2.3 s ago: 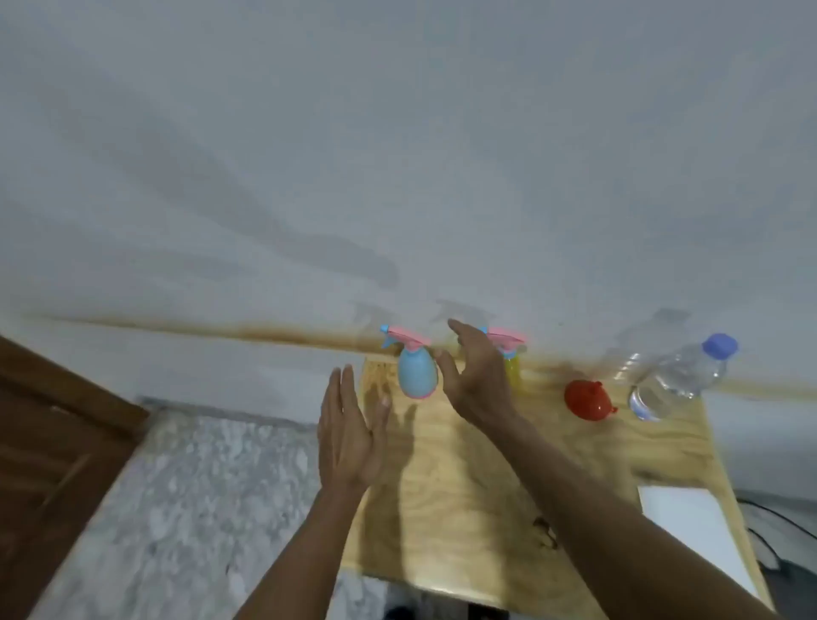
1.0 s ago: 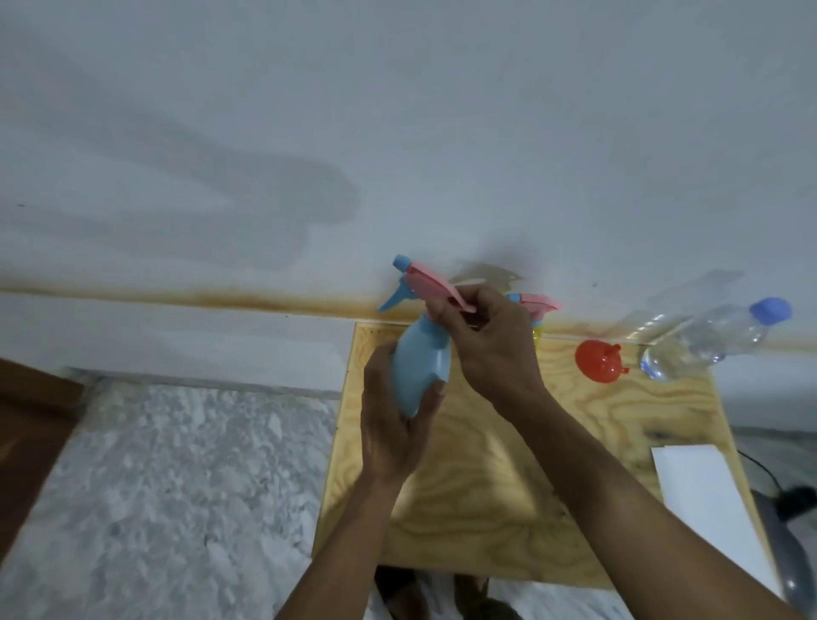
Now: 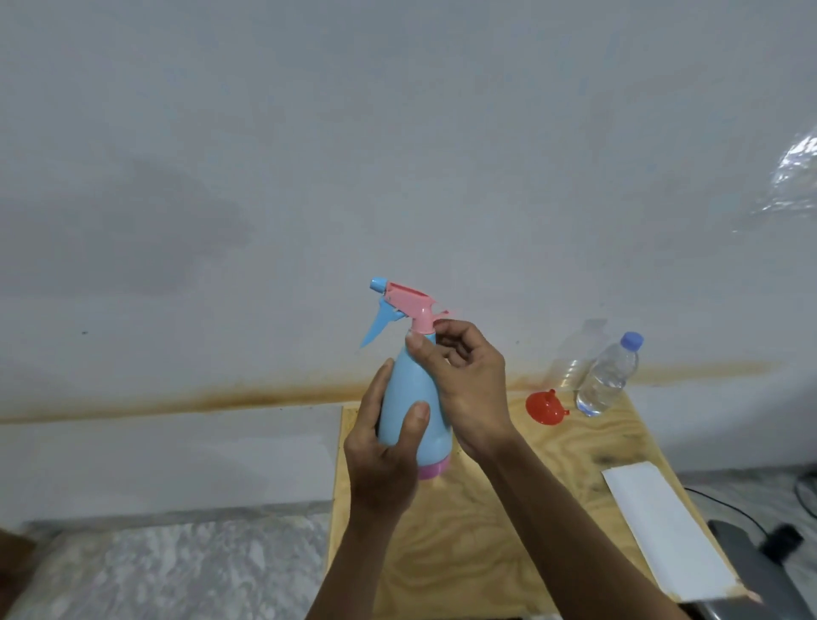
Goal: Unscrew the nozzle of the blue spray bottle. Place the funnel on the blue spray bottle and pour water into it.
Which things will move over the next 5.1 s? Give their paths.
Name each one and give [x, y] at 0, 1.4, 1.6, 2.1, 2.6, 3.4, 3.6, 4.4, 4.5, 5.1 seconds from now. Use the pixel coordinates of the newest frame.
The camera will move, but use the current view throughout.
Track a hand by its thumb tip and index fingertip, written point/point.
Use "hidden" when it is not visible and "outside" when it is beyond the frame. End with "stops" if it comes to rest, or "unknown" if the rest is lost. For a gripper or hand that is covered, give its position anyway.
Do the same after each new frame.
light blue spray bottle body: [414, 409] [368, 400] [367, 404] [374, 415] [395, 451] [434, 492] [432, 496] [433, 494] stops
pink and blue spray nozzle with tube: [406, 304] [378, 288] [375, 291] [371, 311] [523, 275] [470, 456] [468, 464] stops
left hand: [418, 405]/[389, 364] [372, 392]/[340, 354] [371, 395]/[340, 357] [400, 422]/[351, 375] [415, 458]/[370, 418] [454, 496]/[418, 468] [449, 508]/[417, 476] [455, 491]/[421, 466] [453, 486]/[427, 468] [451, 483]/[425, 472]
right hand: [412, 336]/[422, 331] [383, 323]/[384, 310] [359, 326]/[380, 313] [374, 334]/[379, 331] [513, 306]/[511, 307] [481, 461]/[484, 472] [481, 468]/[482, 474] [518, 435]/[528, 432] [531, 419]/[546, 411] [531, 400]/[549, 393]

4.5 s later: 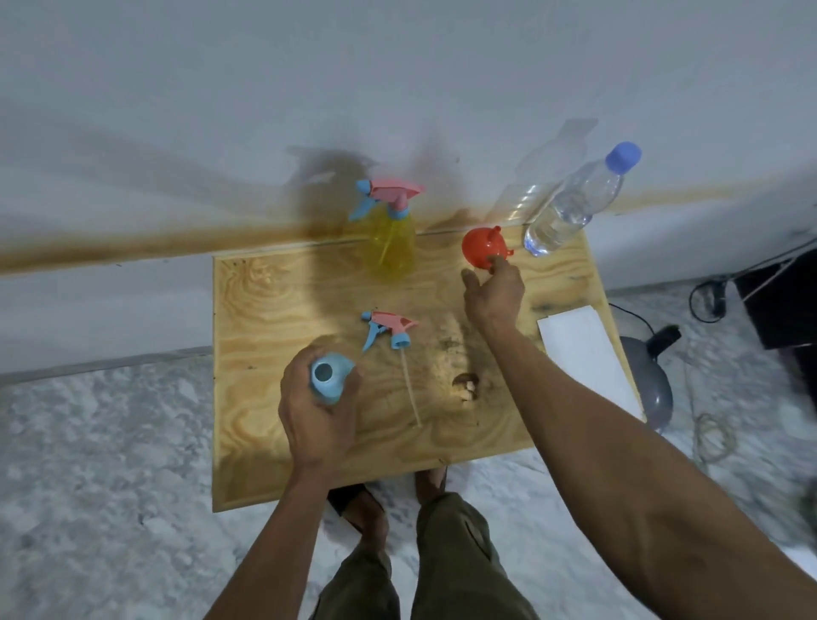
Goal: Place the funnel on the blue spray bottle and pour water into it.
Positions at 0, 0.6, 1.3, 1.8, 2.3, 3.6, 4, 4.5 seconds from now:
light blue spray bottle body: [332, 377] [328, 377] [336, 378] [325, 383] [324, 394] [334, 382] stops
red funnel: [484, 247] [476, 242] [368, 317] [325, 353] [318, 367] stops
clear plastic water bottle: [576, 203] [576, 203] [576, 203] [576, 203] [576, 203] [576, 203] [575, 208] [550, 273]
blue bottle cap: [623, 157] [623, 157] [623, 157] [623, 157] [623, 157] [623, 157] [620, 161] [606, 214]
left hand: [356, 370]/[321, 350] [351, 370]/[320, 355] [350, 392]/[316, 356] [342, 392]/[315, 358] [342, 400]/[318, 369] [596, 230]/[551, 192] [601, 212]/[575, 180] [585, 286]/[542, 247]
right hand: [467, 271]/[487, 258] [469, 242]/[494, 232] [359, 325]/[391, 295] [314, 403]/[357, 338] [312, 416]/[349, 347] [620, 166]/[637, 137] [614, 169]/[623, 146] [602, 228]/[612, 197]

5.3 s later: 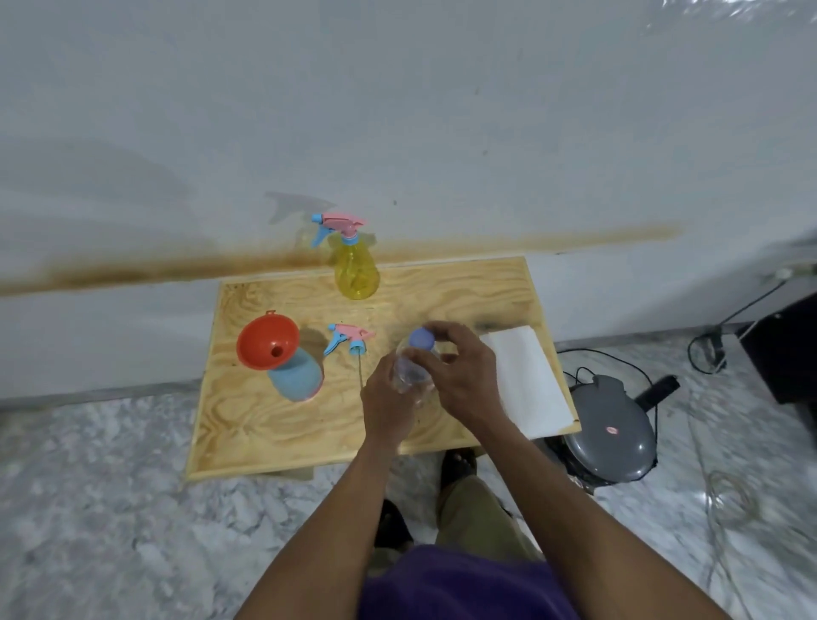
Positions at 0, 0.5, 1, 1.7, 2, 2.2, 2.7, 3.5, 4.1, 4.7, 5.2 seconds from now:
clear plastic water bottle: [411, 367] [410, 368] [411, 369] [410, 371] [407, 374] [407, 374] [412, 368] [401, 341] [347, 330] [350, 337] [351, 343]
blue bottle cap: [421, 339] [420, 341] [421, 339] [480, 371] [469, 378] [471, 380] [468, 382] stops
left hand: [426, 386]/[411, 362] [426, 386]/[410, 365] [427, 388]/[409, 364] [426, 390]/[408, 364] [425, 397]/[406, 368] [427, 396]/[406, 367] [409, 386]/[404, 363] [266, 351]/[217, 333] [273, 359]/[225, 322] [278, 361]/[235, 318] [276, 360]/[238, 317]
right hand: [410, 347]/[426, 326] [411, 349]/[422, 328] [417, 349]/[420, 318] [472, 376]/[478, 363] [474, 382]/[470, 375] [473, 386]/[471, 378] [414, 383]/[426, 336] [376, 335]/[408, 300] [295, 334]/[315, 270] [296, 347]/[304, 292] [302, 357]/[298, 310]

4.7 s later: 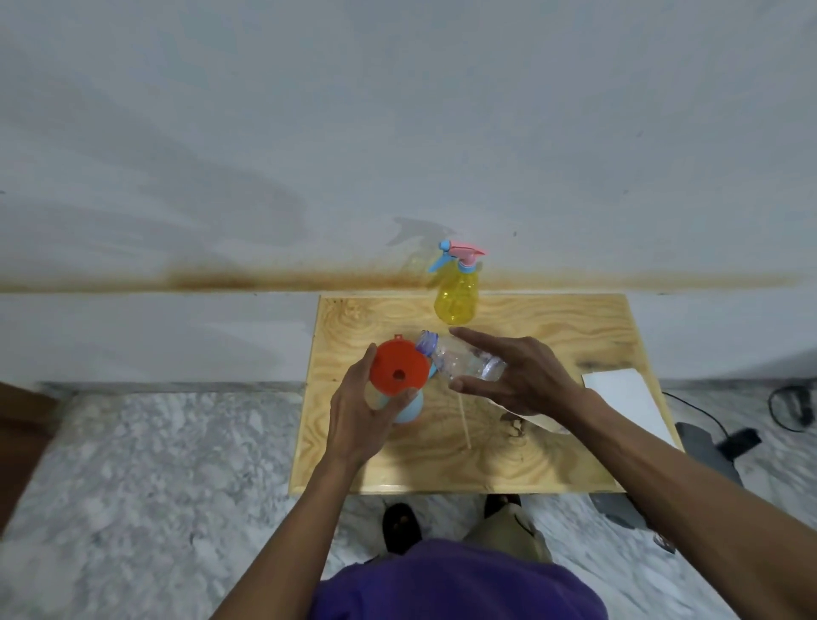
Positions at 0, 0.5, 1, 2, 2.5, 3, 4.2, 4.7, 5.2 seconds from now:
red funnel: [398, 366] [398, 366] [397, 366] [398, 366] [398, 366] [396, 366] [446, 339] [507, 392] [506, 392]
clear plastic water bottle: [488, 372] [482, 377] [480, 376] [482, 379] [489, 390] [545, 382] [562, 392] [587, 382] [586, 382]
left hand: [413, 389]/[368, 341] [410, 388]/[371, 340] [411, 387]/[373, 338] [410, 388]/[371, 338] [409, 389]/[371, 338] [412, 390]/[371, 339] [484, 365]/[417, 312] [543, 395]/[517, 390] [543, 384]/[499, 378]
right hand: [455, 382]/[450, 323] [452, 391]/[437, 340] [449, 390]/[435, 338] [452, 393]/[439, 341] [455, 384]/[468, 330] [529, 367]/[568, 344] [544, 392]/[580, 365] [570, 391]/[596, 360] [572, 399]/[596, 357]

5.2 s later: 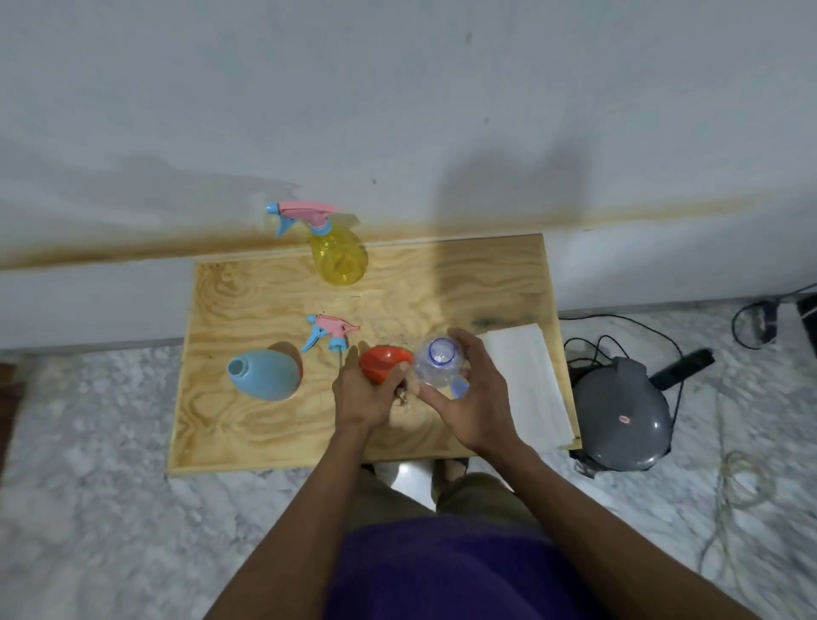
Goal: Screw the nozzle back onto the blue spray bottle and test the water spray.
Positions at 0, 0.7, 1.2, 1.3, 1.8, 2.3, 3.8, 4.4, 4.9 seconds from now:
light blue spray bottle body: [266, 375] [266, 375] [260, 373] [262, 373] [185, 369] [154, 488] outside [5, 480] [62, 468]
pink and blue spray nozzle with tube: [331, 327] [331, 327] [330, 327] [330, 325] [311, 196] outside [1, 249] outside [10, 275]
left hand: [405, 362]/[370, 352] [264, 402]/[222, 368] [267, 387]/[240, 354] [268, 387]/[242, 354] [166, 371]/[135, 326] [119, 531]/[87, 431] outside outside outside
right hand: [413, 387]/[452, 335] [318, 344]/[325, 337] [315, 337]/[337, 324] [313, 334]/[336, 322] [258, 243]/[295, 231] outside/[38, 173] outside outside outside

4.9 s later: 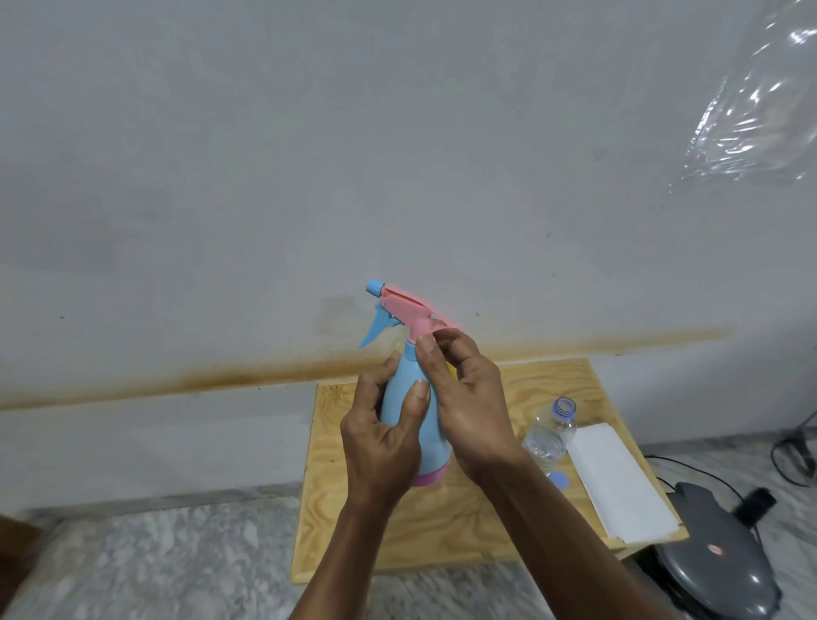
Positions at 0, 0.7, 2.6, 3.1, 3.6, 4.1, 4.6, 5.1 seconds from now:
light blue spray bottle body: [415, 414] [491, 478] outside outside outside [386, 612] [383, 474] [362, 379]
pink and blue spray nozzle with tube: [406, 311] [475, 371] [467, 568] [495, 572] [478, 571] [392, 492] [382, 409] [358, 354]
left hand: [418, 383]/[404, 367] [479, 444]/[464, 438] outside outside outside [393, 604]/[375, 543] [393, 472]/[366, 444] [371, 390]/[361, 374]
right hand: [421, 334]/[411, 337] [461, 353]/[446, 379] [452, 539]/[443, 591] [479, 542]/[469, 594] [463, 537]/[451, 597] [371, 494]/[377, 520] [380, 426]/[389, 419] [363, 362]/[366, 354]

